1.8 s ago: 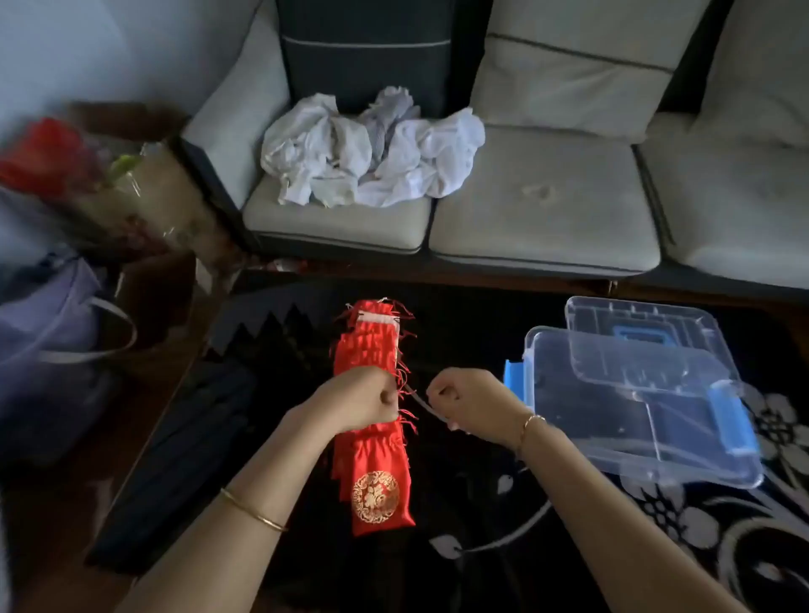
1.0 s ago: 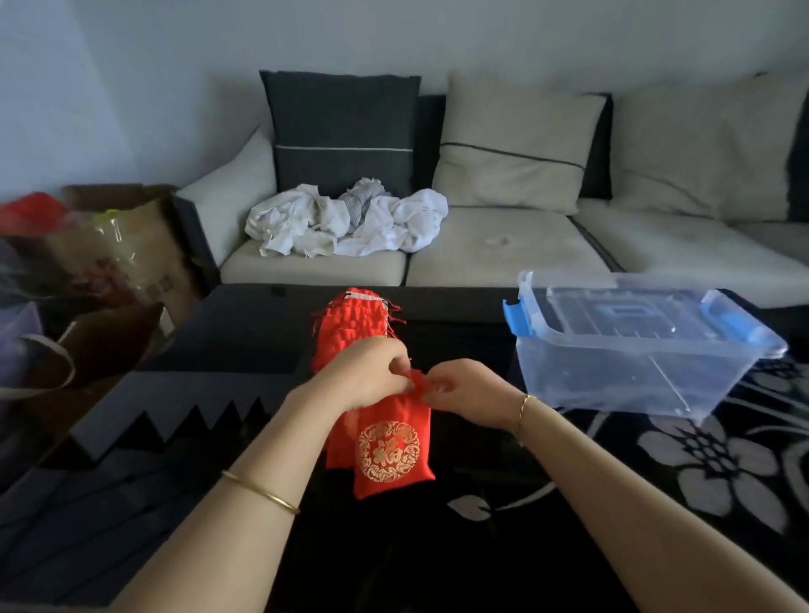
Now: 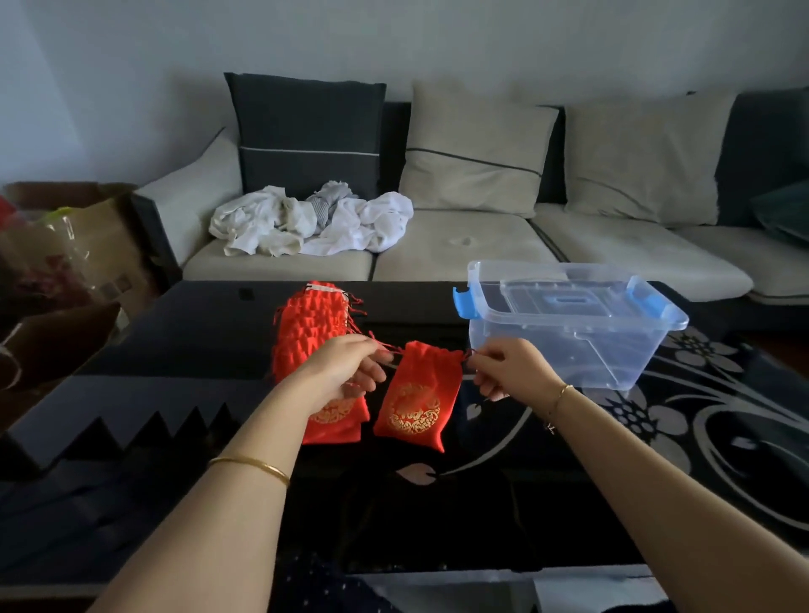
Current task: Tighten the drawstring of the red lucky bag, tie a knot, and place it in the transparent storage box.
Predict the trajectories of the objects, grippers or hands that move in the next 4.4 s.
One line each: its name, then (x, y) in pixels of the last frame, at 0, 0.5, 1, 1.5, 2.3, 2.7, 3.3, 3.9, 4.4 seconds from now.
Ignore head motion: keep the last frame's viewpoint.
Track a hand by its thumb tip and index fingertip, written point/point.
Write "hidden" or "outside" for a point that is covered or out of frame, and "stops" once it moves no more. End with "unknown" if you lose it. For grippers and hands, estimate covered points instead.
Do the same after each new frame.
red drawstring lucky bag: (420, 396) (416, 382) (408, 380) (404, 397) (422, 415) (420, 410) (408, 405) (418, 409) (407, 392)
left hand: (376, 344)/(391, 358) (365, 333)/(374, 335) (335, 337)/(345, 335) (396, 319)/(398, 312) (431, 326)/(441, 330) (427, 326)/(439, 328) (427, 344)/(441, 338) (415, 329)/(424, 320) (374, 327)/(383, 335)
right hand: (474, 359)/(471, 369) (468, 345)/(463, 359) (478, 344)/(463, 348) (456, 299)/(440, 325) (436, 313)/(423, 335) (428, 323)/(420, 340) (448, 327)/(425, 325) (431, 331)/(415, 346) (467, 359)/(463, 374)

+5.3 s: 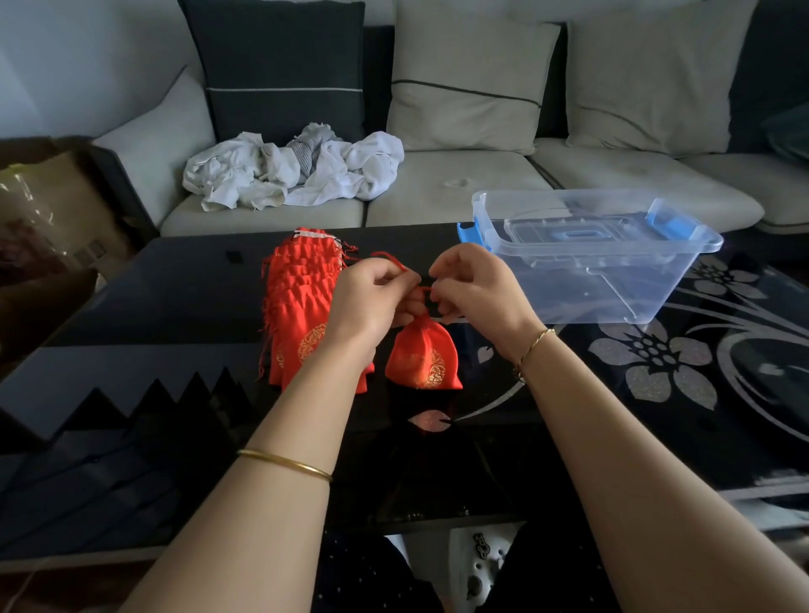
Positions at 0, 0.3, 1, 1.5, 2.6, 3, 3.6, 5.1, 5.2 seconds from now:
red drawstring lucky bag: (423, 355) (421, 354) (419, 347) (427, 350) (472, 295) (526, 184) (500, 258) stops
red drawstring lucky bag: (312, 339) (312, 339) (312, 339) (312, 339) (312, 339) (312, 339) (312, 339) (420, 336) (414, 334)
left hand: (412, 275)/(419, 285) (407, 277)/(419, 290) (416, 280)/(426, 271) (430, 288)/(430, 281) (443, 227)/(454, 231) (439, 241)/(452, 245) (374, 276)/(387, 271) (406, 300)/(414, 293) (400, 300)/(409, 292)
right hand: (441, 287)/(433, 274) (419, 292)/(417, 283) (436, 283)/(429, 290) (435, 290)/(427, 297) (477, 242)/(487, 255) (533, 137)/(544, 152) (507, 209)/(503, 212) (465, 319)/(448, 298) (465, 320)/(454, 312)

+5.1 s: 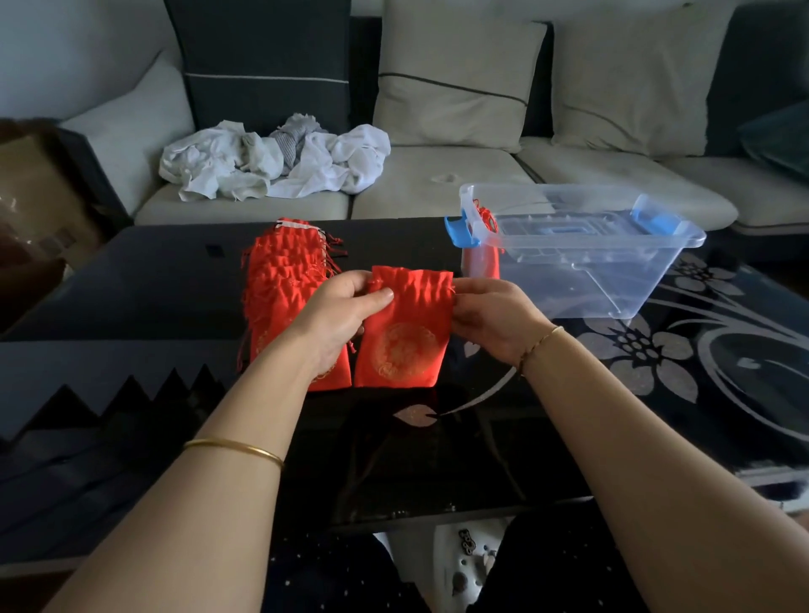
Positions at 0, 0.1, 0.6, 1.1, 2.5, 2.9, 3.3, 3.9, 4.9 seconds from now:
red drawstring lucky bag: (406, 329) (400, 326) (399, 334) (399, 325) (411, 350) (410, 347) (388, 335) (430, 357) (422, 360)
left hand: (391, 291)/(400, 284) (385, 291)/(394, 283) (345, 282)/(361, 276) (326, 270)/(325, 277) (425, 257)/(436, 263) (414, 242)/(431, 244) (400, 248)/(414, 237) (414, 261)/(432, 246) (421, 249)/(421, 252)
right hand: (452, 311)/(434, 290) (451, 313)/(441, 304) (484, 285)/(474, 278) (488, 273)/(483, 288) (436, 208)/(425, 238) (435, 240)/(439, 275) (427, 271)/(442, 291) (423, 274)/(414, 283) (426, 269)/(419, 281)

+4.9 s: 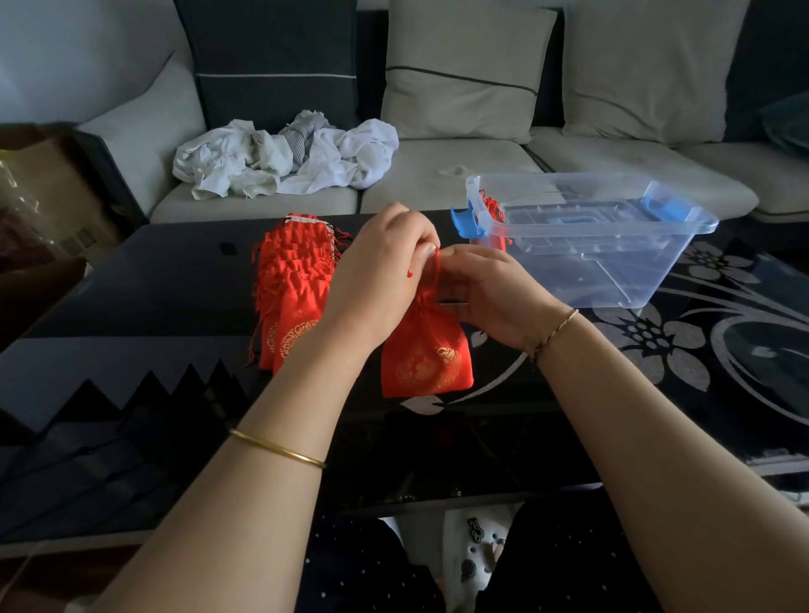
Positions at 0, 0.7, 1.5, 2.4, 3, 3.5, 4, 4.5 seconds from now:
red drawstring lucky bag: (427, 348) (429, 314) (437, 341) (414, 333) (413, 337) (422, 331) (435, 318) (435, 325)
left hand: (426, 239)/(426, 241) (367, 250)/(380, 293) (448, 277)/(447, 283) (410, 266)/(417, 273) (410, 268)/(394, 237) (429, 265)/(434, 261) (415, 256)/(415, 266) (415, 262)/(421, 272)
right hand: (431, 259)/(423, 270) (498, 249)/(503, 264) (450, 216)/(440, 249) (414, 283)/(415, 274) (423, 278)/(423, 284) (436, 272)/(438, 279) (445, 275)/(441, 278) (462, 275)/(446, 247)

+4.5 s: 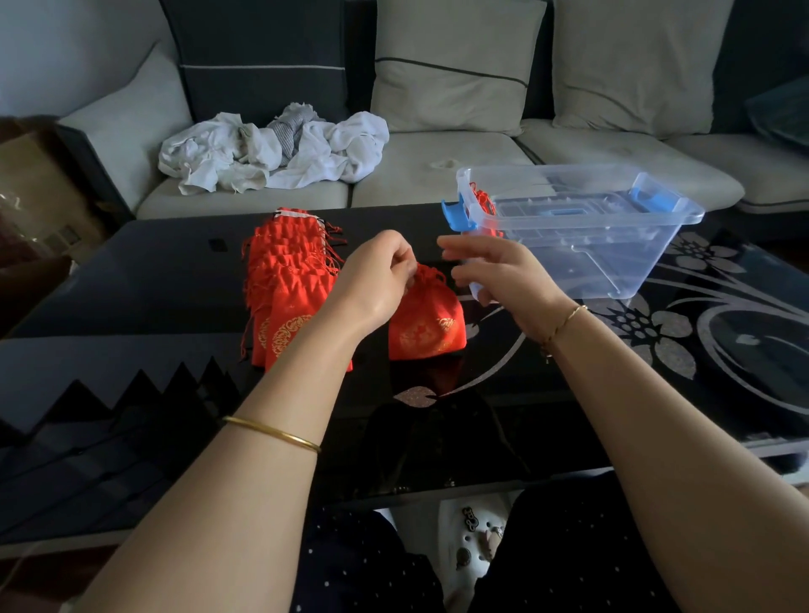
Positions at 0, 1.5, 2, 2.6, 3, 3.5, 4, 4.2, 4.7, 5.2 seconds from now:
red drawstring lucky bag: (427, 317) (507, 217) (510, 228) (534, 260) stops
red drawstring lucky bag: (293, 327) (293, 327) (293, 327) (311, 329) (310, 320) (417, 305) (418, 320) (416, 323) (439, 324) (438, 319)
left hand: (407, 256)/(412, 265) (434, 211)/(442, 202) (397, 235)/(408, 224) (332, 308)/(293, 299) (316, 307)/(304, 303) (384, 254)/(353, 232) (403, 263)/(404, 266) (402, 264)/(402, 268) (374, 290)/(392, 285) (352, 274)/(359, 266)
right hand: (454, 268)/(438, 240) (500, 215)/(513, 206) (502, 209)/(505, 202) (393, 279)/(375, 266) (364, 295)/(363, 311) (429, 284)/(418, 260) (461, 267)/(455, 265) (462, 277)/(457, 280) (476, 255)/(470, 260) (496, 258)/(488, 265)

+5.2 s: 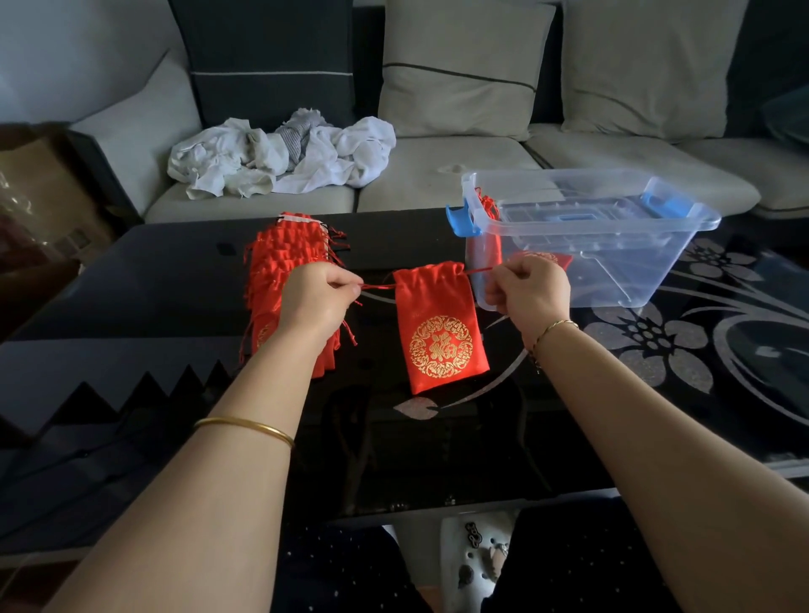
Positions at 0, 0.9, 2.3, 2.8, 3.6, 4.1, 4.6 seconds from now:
red drawstring lucky bag: (440, 327) (444, 320) (442, 331) (424, 317) (429, 333) (433, 320) (436, 329)
left hand: (351, 281)/(359, 272) (342, 278)/(333, 273) (433, 227)/(443, 229) (436, 254)/(446, 240) (419, 229)/(433, 225) (364, 238)/(380, 261) (415, 239)/(427, 260)
right hand: (501, 265)/(492, 272) (520, 291)/(532, 287) (449, 213)/(442, 238) (456, 227)/(432, 237) (454, 224)/(454, 252) (481, 226)/(484, 246) (483, 217)/(476, 237)

